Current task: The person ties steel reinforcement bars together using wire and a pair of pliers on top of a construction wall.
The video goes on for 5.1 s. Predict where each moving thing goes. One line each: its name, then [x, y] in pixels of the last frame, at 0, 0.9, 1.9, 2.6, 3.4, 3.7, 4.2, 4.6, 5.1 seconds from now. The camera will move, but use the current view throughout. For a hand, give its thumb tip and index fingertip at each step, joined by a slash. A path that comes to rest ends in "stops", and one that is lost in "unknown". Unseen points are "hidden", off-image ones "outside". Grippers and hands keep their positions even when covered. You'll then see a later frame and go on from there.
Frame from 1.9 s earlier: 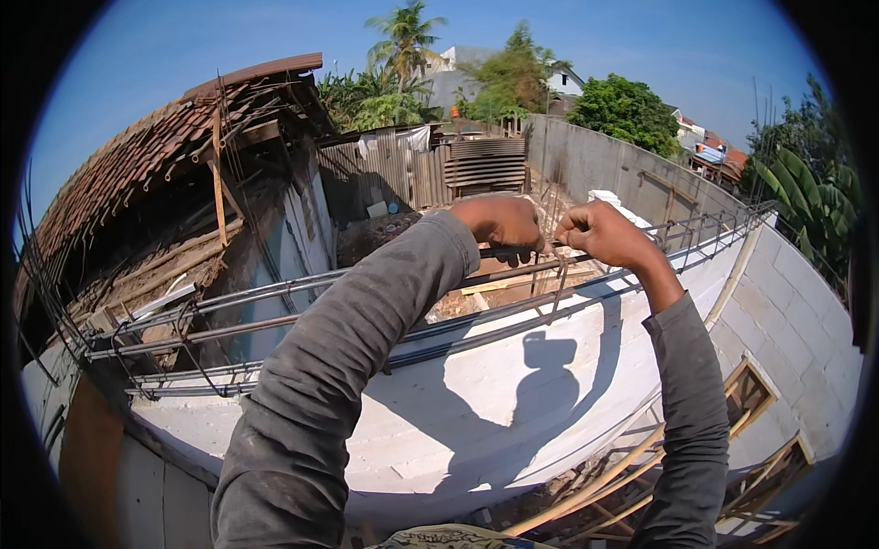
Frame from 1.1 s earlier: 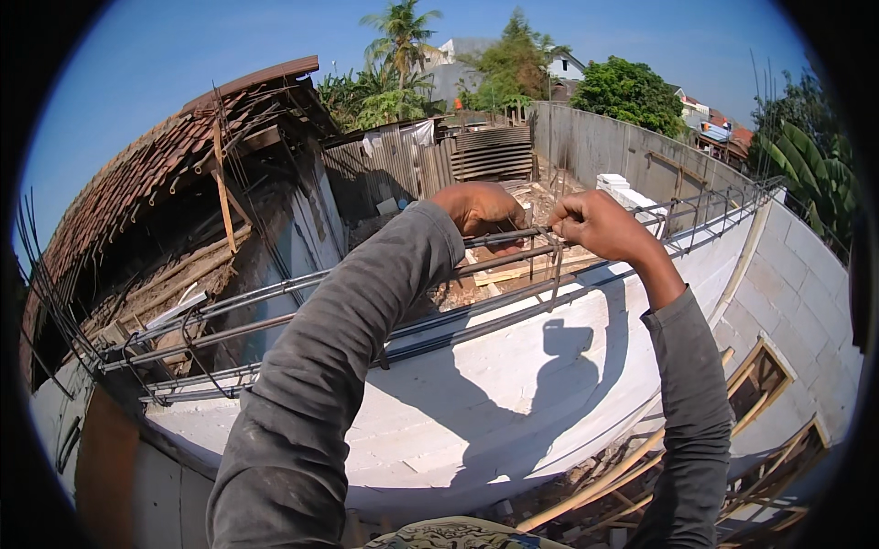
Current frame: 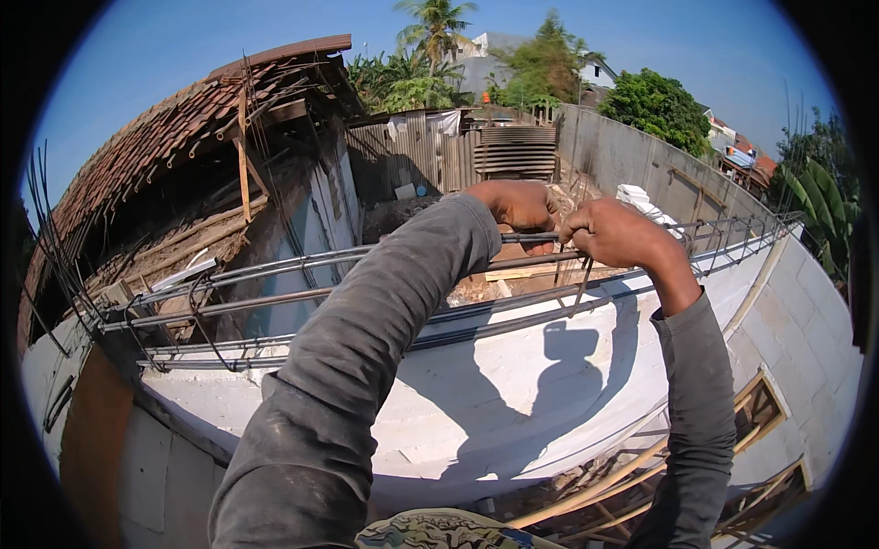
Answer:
thin tie wire: [560, 231] [569, 231] [596, 216] [590, 213] [573, 233] [575, 230] [573, 229] [574, 225] [576, 218]
left hand: [553, 232]/[554, 240] [546, 232]/[547, 235] [578, 227]/[578, 223] [584, 226]/[583, 219] [535, 240]/[535, 236] [543, 239]/[546, 240] [562, 222]/[564, 238] [561, 236]/[560, 224] [552, 225]/[553, 217]
right hand: [581, 238]/[572, 240] [577, 243]/[586, 237] [602, 221]/[600, 217] [579, 219]/[582, 212] [586, 232]/[590, 230] [586, 230]/[589, 227] [581, 229]/[586, 227] [581, 231]/[584, 231] [589, 224]/[594, 220]

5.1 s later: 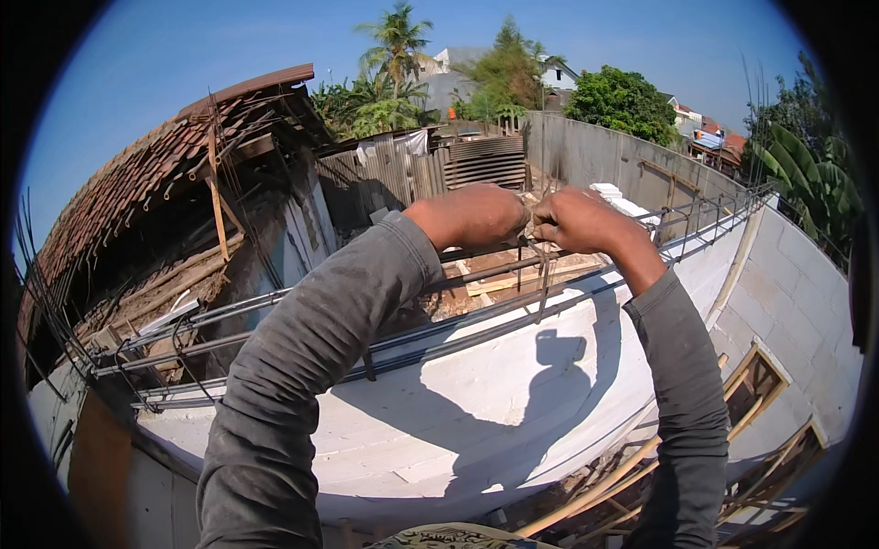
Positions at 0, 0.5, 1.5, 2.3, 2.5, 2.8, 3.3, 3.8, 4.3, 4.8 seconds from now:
black pliers with red handle bands: hidden hidden hidden hidden hidden hidden hidden hidden [352, 408] [678, 215]
thin tie wire: [530, 226] [525, 223] [513, 237] [541, 235] [532, 238] hidden hidden hidden hidden hidden
left hand: [509, 235]/[509, 228] [510, 228]/[514, 222] [398, 276]/[378, 255] [295, 366]/[288, 368] [309, 369]/[302, 370] [321, 382]/[311, 378] [328, 374]/[341, 355] [348, 404]/[340, 375] [324, 404]/[306, 368] [372, 420]/[365, 405]
right hand: [546, 230]/[552, 225] [541, 237]/[542, 232] [539, 221]/[528, 223] [555, 225]/[560, 228] [487, 171]/[499, 155] [136, 190]/[153, 156] unknown

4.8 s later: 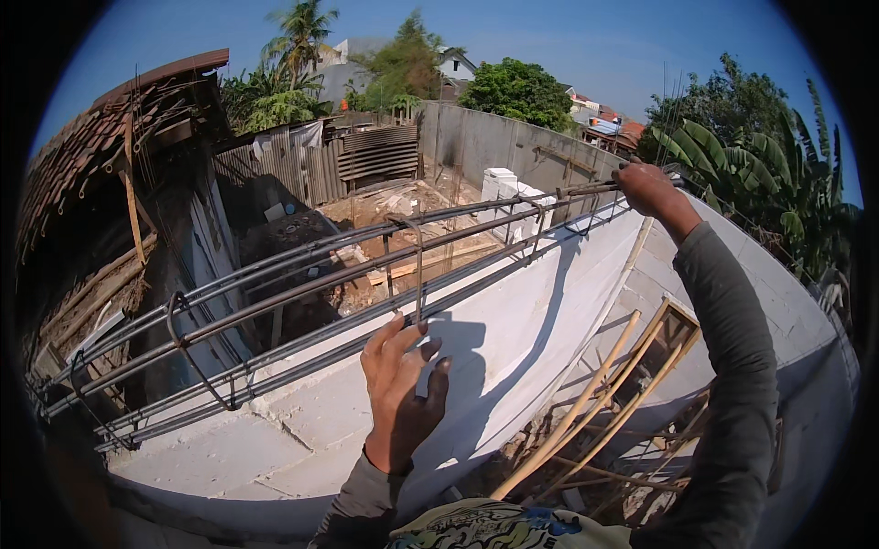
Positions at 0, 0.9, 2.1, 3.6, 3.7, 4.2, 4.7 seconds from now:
black pliers with red handle bands: [604, 187] [541, 175] [531, 138] [535, 129] [534, 138] [538, 150] [549, 150]
left hand: [437, 363]/[436, 345] [516, 175]/[501, 172] [557, 157]/[547, 160] [548, 159]/[535, 145] [552, 153]/[545, 149] [562, 171]/[542, 142] [550, 175]/[549, 162]
right hand: [630, 186]/[624, 185] [580, 152]/[547, 138] [547, 87]/[564, 77] [533, 85]/[533, 98] [558, 83]/[539, 86] [565, 104]/[559, 109] [580, 102]/[568, 100]

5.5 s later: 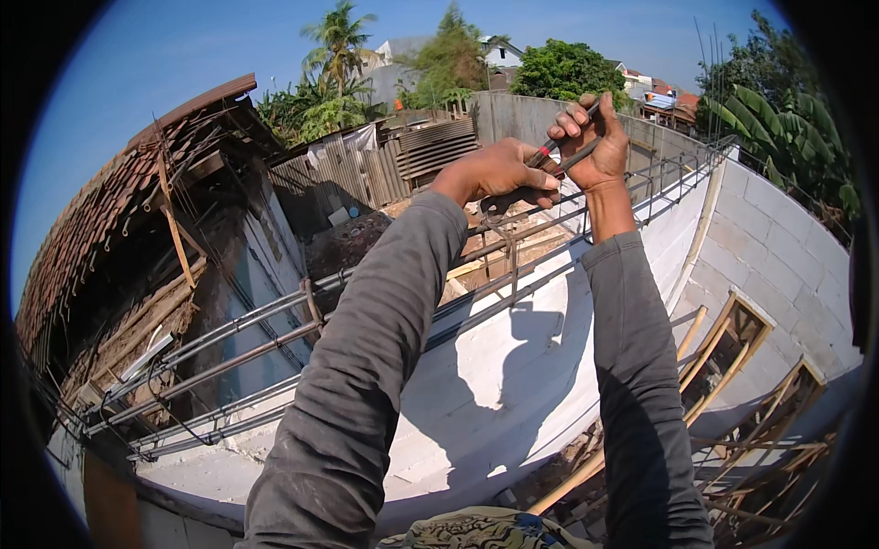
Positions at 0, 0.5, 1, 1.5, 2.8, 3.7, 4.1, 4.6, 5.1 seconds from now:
black pliers with red handle bands: [545, 159] [528, 127] [520, 144] [524, 138] [448, 408] [495, 376] [540, 181] [554, 202] [615, 177]
thin tie wire: [488, 220] [485, 220] [483, 220] [496, 225] [306, 285] stops
thin tie wire: hidden hidden hidden hidden [417, 439] [225, 387] hidden hidden hidden
left hand: [559, 185]/[556, 184] [542, 152]/[520, 143] [545, 157]/[526, 140] [551, 155]/[551, 157] [426, 458]/[413, 430] [223, 397]/[217, 387] [230, 296]/[221, 300] stops
right hand: [613, 93]/[589, 102] [519, 59]/[527, 74] [533, 54]/[521, 69] [532, 45]/[511, 60] [437, 444]/[432, 438] [542, 370]/[499, 353] [555, 201]/[579, 208] [571, 233]/[596, 239] [604, 193]/[606, 206]

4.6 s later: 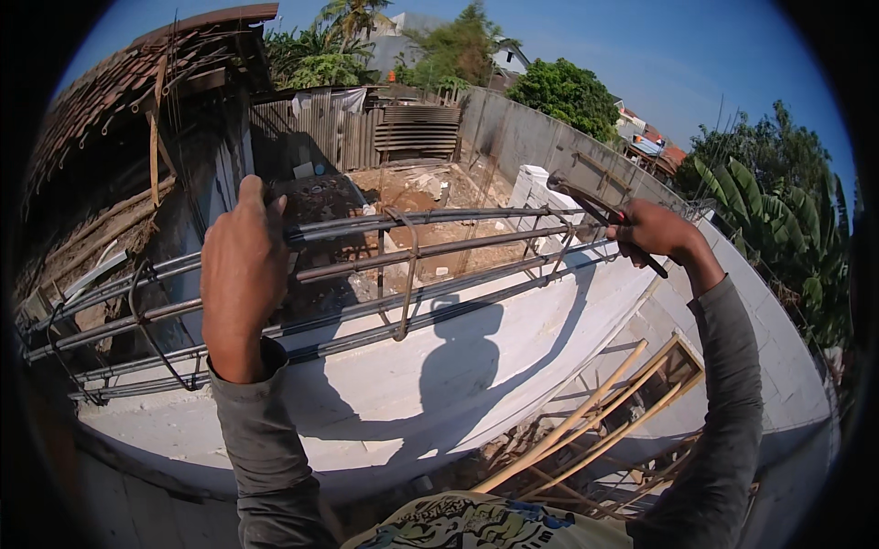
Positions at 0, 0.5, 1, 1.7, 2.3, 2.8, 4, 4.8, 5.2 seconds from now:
black pliers with red handle bands: [604, 211] [657, 208] [456, 424] hidden hidden hidden hidden hidden hidden
thin tie wire: hidden hidden [281, 382] [195, 484] [160, 533] [232, 477] [586, 297] [560, 264] [541, 280]
left hand: [272, 204]/[260, 205] [282, 200]/[266, 207] [250, 441]/[252, 433] outside outside [270, 527]/[235, 493] [516, 372]/[521, 351] [537, 311]/[527, 301] [527, 299]/[533, 301]
right hand: [609, 239]/[627, 250] [646, 217]/[640, 227] [451, 455]/[443, 454] unknown

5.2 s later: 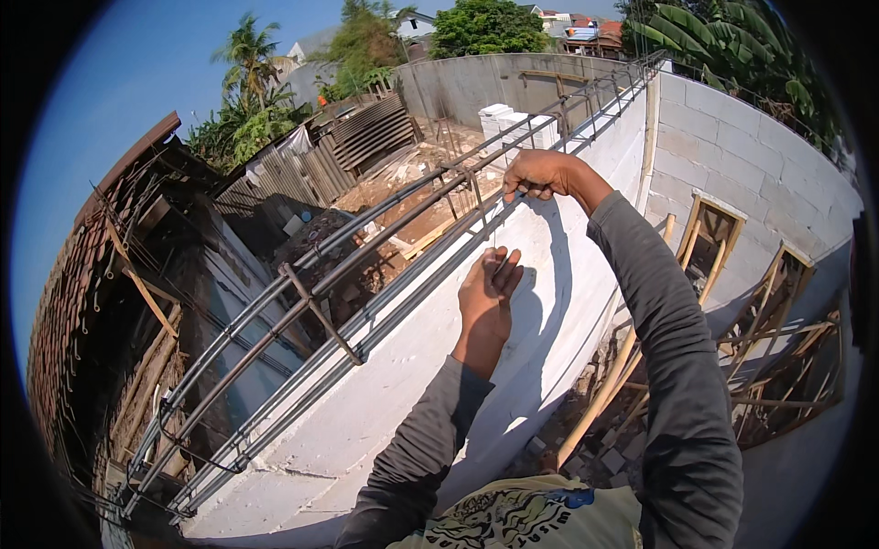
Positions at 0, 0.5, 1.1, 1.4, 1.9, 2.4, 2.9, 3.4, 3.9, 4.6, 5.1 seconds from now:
thin tie wire: [496, 226] [493, 236] [496, 233] [489, 229] [475, 232] [477, 227] [467, 232] [468, 224] [474, 227] [477, 223] [472, 228]
left hand: [488, 254]/[499, 251] [508, 254]/[512, 252] [509, 248]/[520, 249] [471, 227]/[480, 220] [467, 242]/[463, 232] [463, 233]/[462, 227] [463, 242]/[458, 227] [476, 240]/[465, 212] [471, 246]/[471, 226] [473, 256]/[481, 237] [473, 255]/[465, 250]
right hand: [511, 184]/[510, 194] [488, 208]/[499, 213] [501, 219]/[495, 216] [501, 242]/[499, 233] [483, 230]/[495, 237] [480, 231]/[489, 233] [477, 232]/[485, 231] [478, 226]/[488, 227] stops

